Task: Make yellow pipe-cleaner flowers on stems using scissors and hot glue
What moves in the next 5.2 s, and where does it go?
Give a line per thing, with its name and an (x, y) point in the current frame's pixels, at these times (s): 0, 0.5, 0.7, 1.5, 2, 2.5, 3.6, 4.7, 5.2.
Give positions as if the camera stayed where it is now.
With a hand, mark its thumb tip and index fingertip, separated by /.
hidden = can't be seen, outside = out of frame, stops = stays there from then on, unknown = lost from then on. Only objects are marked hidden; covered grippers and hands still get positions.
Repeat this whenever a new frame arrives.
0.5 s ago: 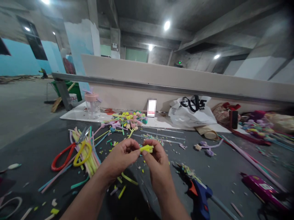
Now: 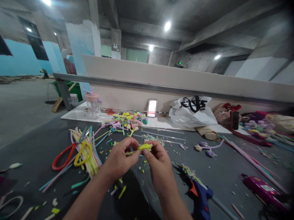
yellow pipe-cleaner flower with stem: (145, 147) (144, 148) (144, 148) (145, 148) (145, 147) (147, 148) (139, 152) (140, 152) (142, 156)
left hand: (139, 152)/(139, 150) (139, 152)/(140, 147) (140, 152)/(140, 150) (140, 152)/(139, 145) (138, 152)/(138, 152) (135, 149)/(136, 140) (138, 152)/(136, 150) (137, 147)/(139, 149) unknown
right hand: (145, 149)/(147, 144) (147, 147)/(148, 144) (146, 148)/(148, 145) (147, 148)/(150, 146) (144, 148)/(147, 142) (147, 147)/(149, 145) (142, 153)/(140, 150) (144, 151)/(143, 149) (143, 159)/(138, 156)

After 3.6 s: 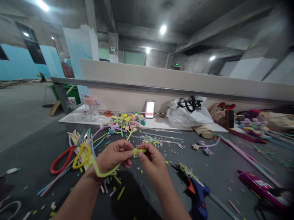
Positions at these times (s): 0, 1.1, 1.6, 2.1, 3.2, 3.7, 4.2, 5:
right hand: (140, 153)/(138, 150) (141, 151)/(141, 149) (140, 159)/(136, 156) (140, 159)/(136, 154) (137, 154)/(136, 155) (137, 152)/(137, 152) (140, 155)/(138, 155) (139, 156)/(137, 155)

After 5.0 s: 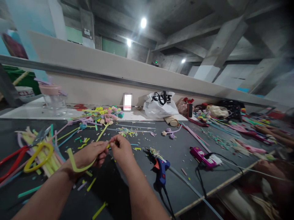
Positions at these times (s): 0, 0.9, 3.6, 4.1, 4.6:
yellow pipe-cleaner flower with stem: (108, 146) (102, 146) hidden hidden (97, 163)
scissors with red and yellow handles: (30, 150) (30, 150) (157, 168) (176, 157) (172, 165)
right hand: (112, 145)/(109, 144) (107, 143)/(106, 140) (161, 180)/(161, 164) (176, 160)/(176, 153) (165, 173)/(162, 160)

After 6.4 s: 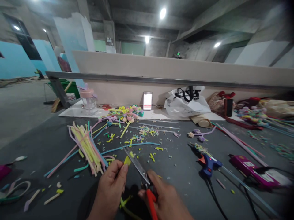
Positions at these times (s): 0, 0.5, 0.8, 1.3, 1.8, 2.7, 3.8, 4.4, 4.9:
yellow pipe-cleaner flower with stem: (128, 159) (128, 162) (127, 164) (127, 166) (132, 181) (130, 169) (115, 169) (117, 173) (122, 178)
scissors with red and yellow handles: (147, 182) (146, 182) (146, 183) (154, 174) (147, 167) (141, 159) (147, 183) (145, 195) (144, 196)
left hand: (126, 165)/(124, 177) (126, 169)/(123, 183) (126, 170)/(123, 183) (126, 168)/(125, 179) (131, 181)/(131, 190) (100, 194)/(100, 174) (115, 173)/(121, 170) (122, 177)/(123, 181) (125, 185)/(128, 185)
right hand: (143, 192)/(145, 185) (143, 195)/(145, 187) (141, 193)/(144, 190) (143, 186)/(145, 175) (133, 193)/(135, 162) (127, 170)/(134, 154) (142, 198)/(140, 181) outside/(139, 187) outside/(139, 192)

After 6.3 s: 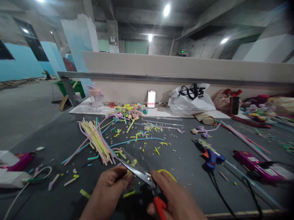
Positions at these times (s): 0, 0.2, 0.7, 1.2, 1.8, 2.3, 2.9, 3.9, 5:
yellow pipe-cleaner flower with stem: (130, 170) (130, 171) (127, 166) (128, 163) (131, 165) (132, 169) (132, 166) (135, 172) (149, 130)
scissors with red and yellow handles: (152, 184) (152, 184) (163, 175) (159, 182) (153, 182) (154, 183) (162, 179) (157, 184) (173, 141)
left hand: (133, 175)/(136, 179) (133, 177)/(136, 179) (128, 166)/(138, 169) (131, 168)/(131, 165) (137, 171)/(135, 166) (140, 174)/(139, 169) (135, 166)/(134, 164) (143, 173)/(141, 175) (149, 132)/(150, 131)
right hand: (152, 206)/(147, 180) (150, 207)/(148, 185) (158, 187)/(155, 168) (154, 197)/(151, 172) (155, 200)/(149, 174) (156, 198)/(149, 176) (158, 193)/(155, 172) (159, 202)/(152, 175) (173, 143)/(175, 140)

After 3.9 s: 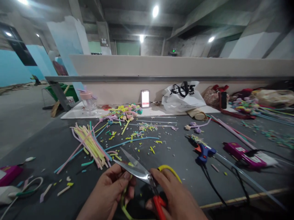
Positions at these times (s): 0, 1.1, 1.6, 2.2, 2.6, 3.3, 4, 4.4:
yellow pipe-cleaner flower with stem: (128, 174) (142, 130) (135, 127) (141, 129) (139, 131) (137, 133) (137, 133) (141, 132)
scissors with red and yellow handles: (152, 182) (167, 139) (165, 134) stops
left hand: (135, 173)/(134, 175) (142, 132)/(143, 131) (139, 129)/(137, 129) (144, 132)/(145, 130) (140, 131)/(142, 133) (140, 134)/(139, 132) (139, 135)/(140, 135) (134, 133)/(135, 132)
right hand: (154, 200)/(146, 174) (167, 141)/(168, 138) (147, 128)/(143, 125) (144, 132)/(143, 140) (141, 133)/(140, 141) (138, 137)/(139, 145) (138, 137)/(139, 146) (143, 135)/(142, 143)

